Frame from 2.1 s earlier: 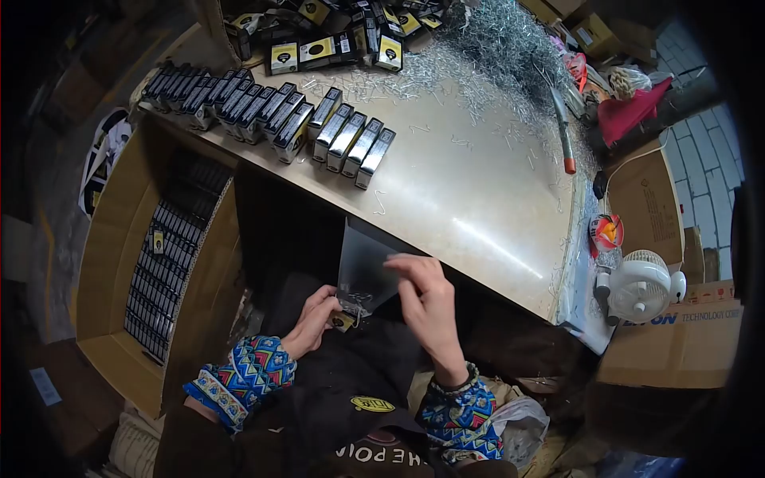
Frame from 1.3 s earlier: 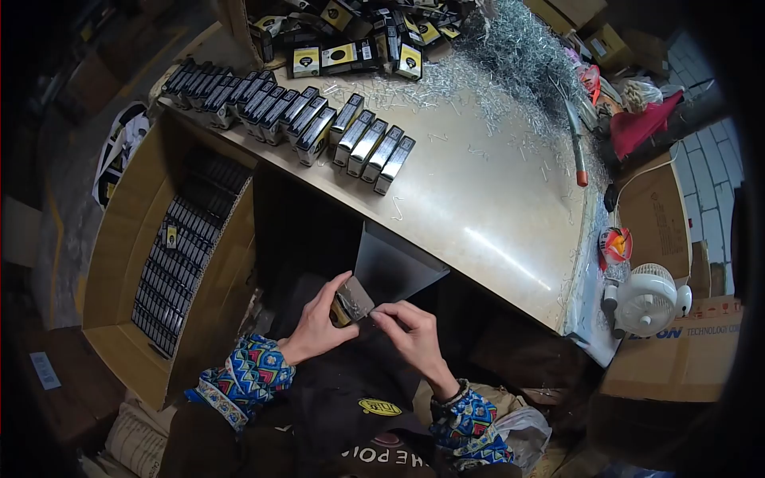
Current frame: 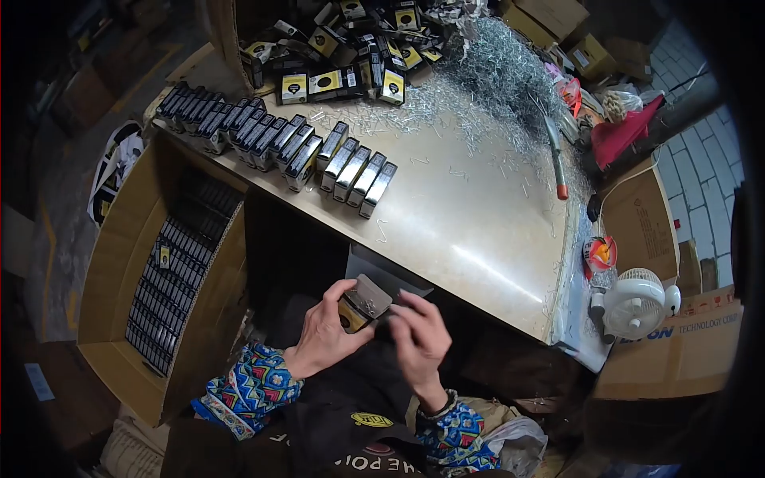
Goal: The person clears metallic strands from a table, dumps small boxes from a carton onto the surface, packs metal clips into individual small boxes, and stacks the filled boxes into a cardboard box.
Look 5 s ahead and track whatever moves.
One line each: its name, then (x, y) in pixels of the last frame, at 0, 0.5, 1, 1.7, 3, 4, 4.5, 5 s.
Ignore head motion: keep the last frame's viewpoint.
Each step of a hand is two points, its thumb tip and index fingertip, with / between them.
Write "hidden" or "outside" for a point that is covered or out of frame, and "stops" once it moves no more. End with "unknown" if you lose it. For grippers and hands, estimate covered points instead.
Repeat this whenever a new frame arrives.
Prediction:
small black and yellow box: (360, 307) (360, 309) (367, 306) (393, 192) stops
small black and yellow box: (392, 86) (392, 86) (392, 86) (401, 81) (377, 102) (350, 338) (330, 336) (353, 321)
left hand: (367, 329)/(351, 279) (369, 323)/(359, 290) (373, 321)/(367, 288) (390, 104)/(390, 95) (389, 62)/(388, 78) (348, 339)/(350, 322) (331, 354)/(329, 311) (357, 341)/(351, 284)
right hand: (396, 315)/(396, 305) (373, 322)/(373, 306) (380, 325)/(384, 311) (399, 135)/(402, 116) (430, 204)/(427, 179) (384, 313)/(376, 297) (371, 341)/(368, 321) (368, 328)/(368, 313)

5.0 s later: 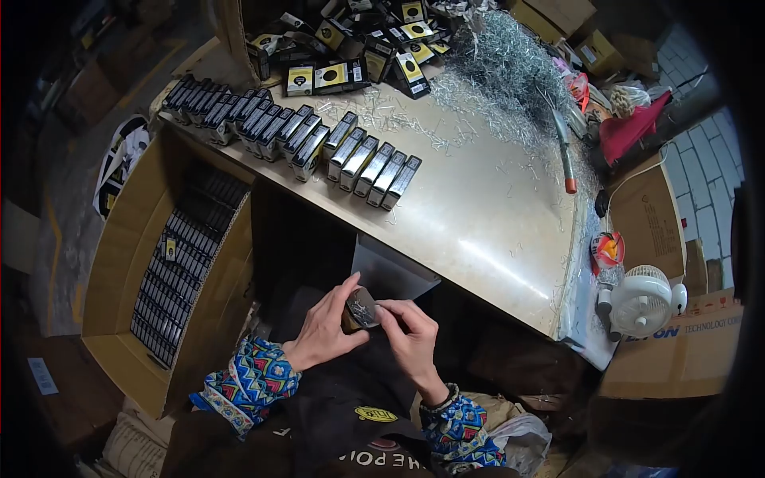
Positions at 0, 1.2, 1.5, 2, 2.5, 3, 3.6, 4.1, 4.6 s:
small black and yellow box: (359, 312) (378, 290) (381, 290) (382, 291) (382, 292) (376, 292) (389, 294) (379, 294) (377, 290)
left hand: (363, 332)/(358, 274) (377, 320)/(376, 261) unknown
right hand: (374, 319)/(375, 304) (392, 298)/(391, 295) (414, 298)/(412, 297) (408, 311)/(407, 298) (393, 304)/(393, 279) (389, 310)/(394, 289) (408, 292)/(406, 282) (393, 302)/(392, 288) (383, 302)/(387, 287)

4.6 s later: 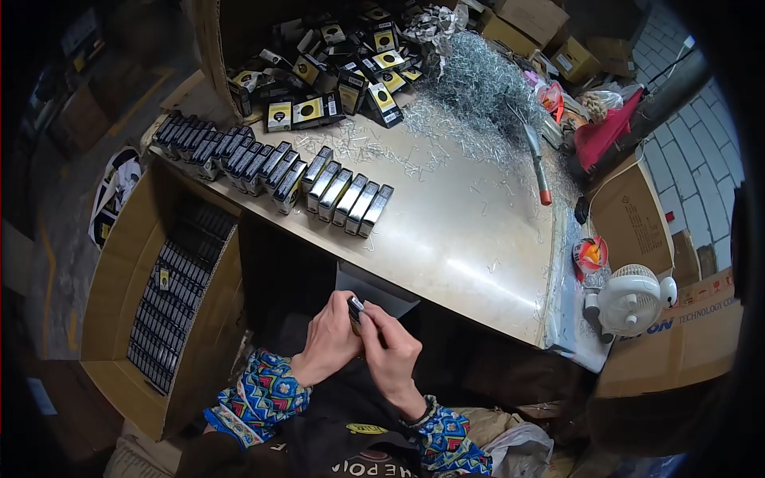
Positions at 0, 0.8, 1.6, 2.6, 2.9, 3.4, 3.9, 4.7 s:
small black and yellow box: (356, 312) (390, 223) (375, 201) hidden hidden hidden hidden hidden
row of small black boxes: (296, 179) (296, 179) (296, 179) (298, 178) (310, 168) (142, 236) (182, 252) (192, 250)
left hand: (364, 327)/(352, 301) (396, 258)/(381, 218) (247, 171)/(210, 176) (249, 152)/(222, 153) (244, 148)/(225, 152) (110, 239)/(117, 242) (166, 227)/(160, 234) (185, 224)/(174, 223)
right hand: (363, 323)/(366, 309) (435, 217)/(432, 197) (275, 105)/(273, 115) (380, 197)/(391, 215) (386, 213)/(412, 188) (187, 237)/(191, 205) (201, 261)/(207, 264) (200, 246)/(208, 240)

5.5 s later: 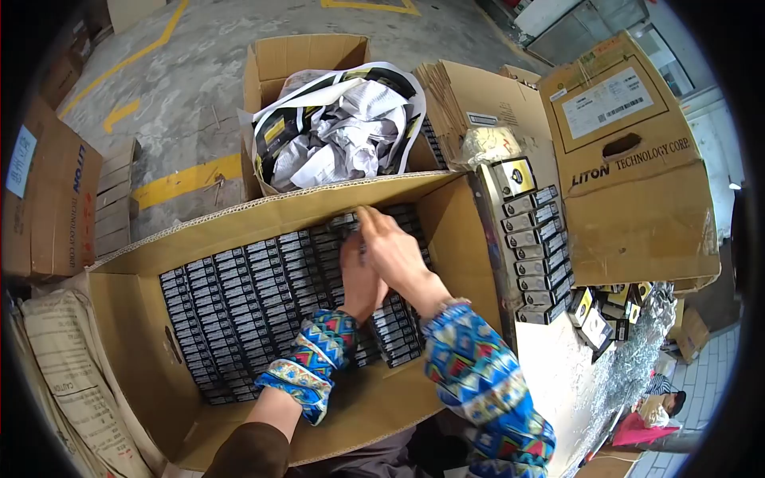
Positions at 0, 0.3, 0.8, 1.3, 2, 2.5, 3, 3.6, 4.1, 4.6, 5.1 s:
small black and yellow box: (595, 330) (595, 330) (595, 330) (595, 330) (595, 330) (595, 330) (595, 330) (595, 330) (588, 327) (561, 396) (511, 444)
handful of metal clips: hidden hidden hidden hidden hidden hidden hidden hidden hidden (582, 399) (565, 434)
left hand: (386, 259)/(368, 229) (372, 237)/(353, 220) (412, 328)/(410, 322) outside/(455, 465) (411, 460)/(403, 452) outside (600, 380)/(616, 362) (627, 316)/(638, 304) (578, 338)/(594, 321) (572, 401)/(573, 380) (533, 432)/(527, 434)
right hand: (368, 242)/(364, 225) (513, 318)/(497, 284) unknown

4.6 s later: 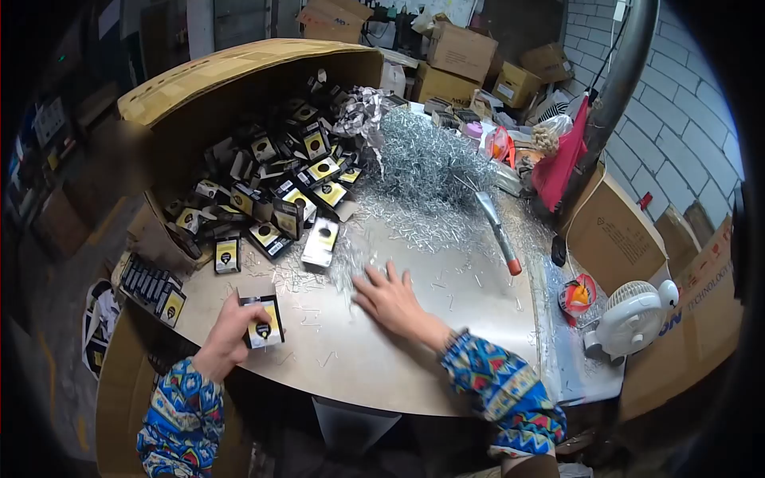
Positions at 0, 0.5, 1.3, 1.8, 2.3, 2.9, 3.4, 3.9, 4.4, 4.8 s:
small black and yellow box: (262, 323) (257, 397) (294, 455) (342, 466) (340, 467) (338, 474) (339, 452) stops
handful of metal clips: (362, 275) (392, 316) (354, 327) (328, 383) (343, 455) (338, 470) (344, 446) (342, 444) (338, 446) hidden
left hand: (264, 317)/(259, 300) (240, 376)/(257, 379) (279, 441)/(288, 430) (339, 457)/(343, 447) (333, 460)/(335, 448) outside/(331, 452) (351, 462)/(331, 430) (355, 464)/(333, 428) (352, 459)/(322, 423) (352, 458)/(323, 433)
right hand: (355, 299)/(357, 277) (386, 328)/(385, 308) (348, 338)/(348, 311) (326, 396)/(338, 366) (357, 393)/(364, 370) (356, 468)/(349, 460) (346, 453)/(341, 439) (346, 461)/(341, 445) (363, 445)/(362, 437) (349, 458)/(343, 447)

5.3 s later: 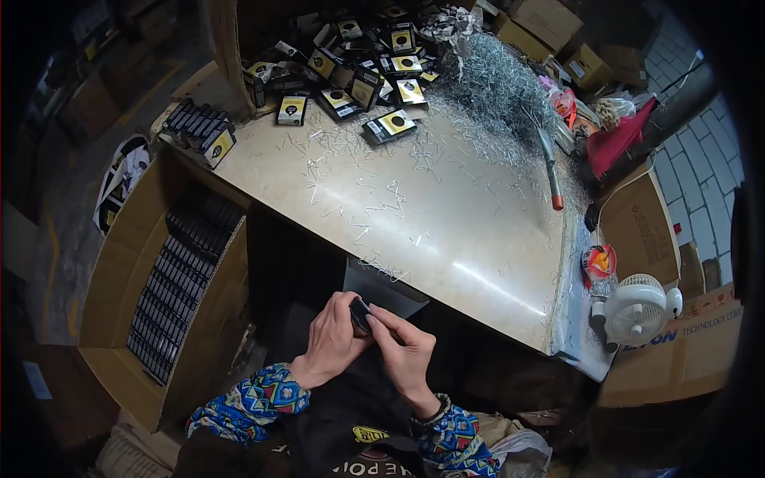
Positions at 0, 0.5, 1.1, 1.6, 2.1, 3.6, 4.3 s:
small black and yellow box: (360, 317) (478, 274) (235, 145) stops
small black and yellow box: (390, 127) (390, 127) (390, 127) (411, 112) (361, 184) (345, 355) (344, 357)
left hand: (367, 327)/(357, 297) (403, 310)/(394, 269) (315, 139)/(304, 112) (421, 120)/(407, 95) (366, 201)/(356, 178) (346, 341)/(350, 334) (344, 342)/(348, 333)
right hand: (372, 326)/(371, 313) (484, 291)/(486, 274) (339, 182)/(340, 152) (461, 162)/(469, 145) (413, 193)/(422, 168) (391, 221)/(409, 200) (359, 277)/(379, 249)

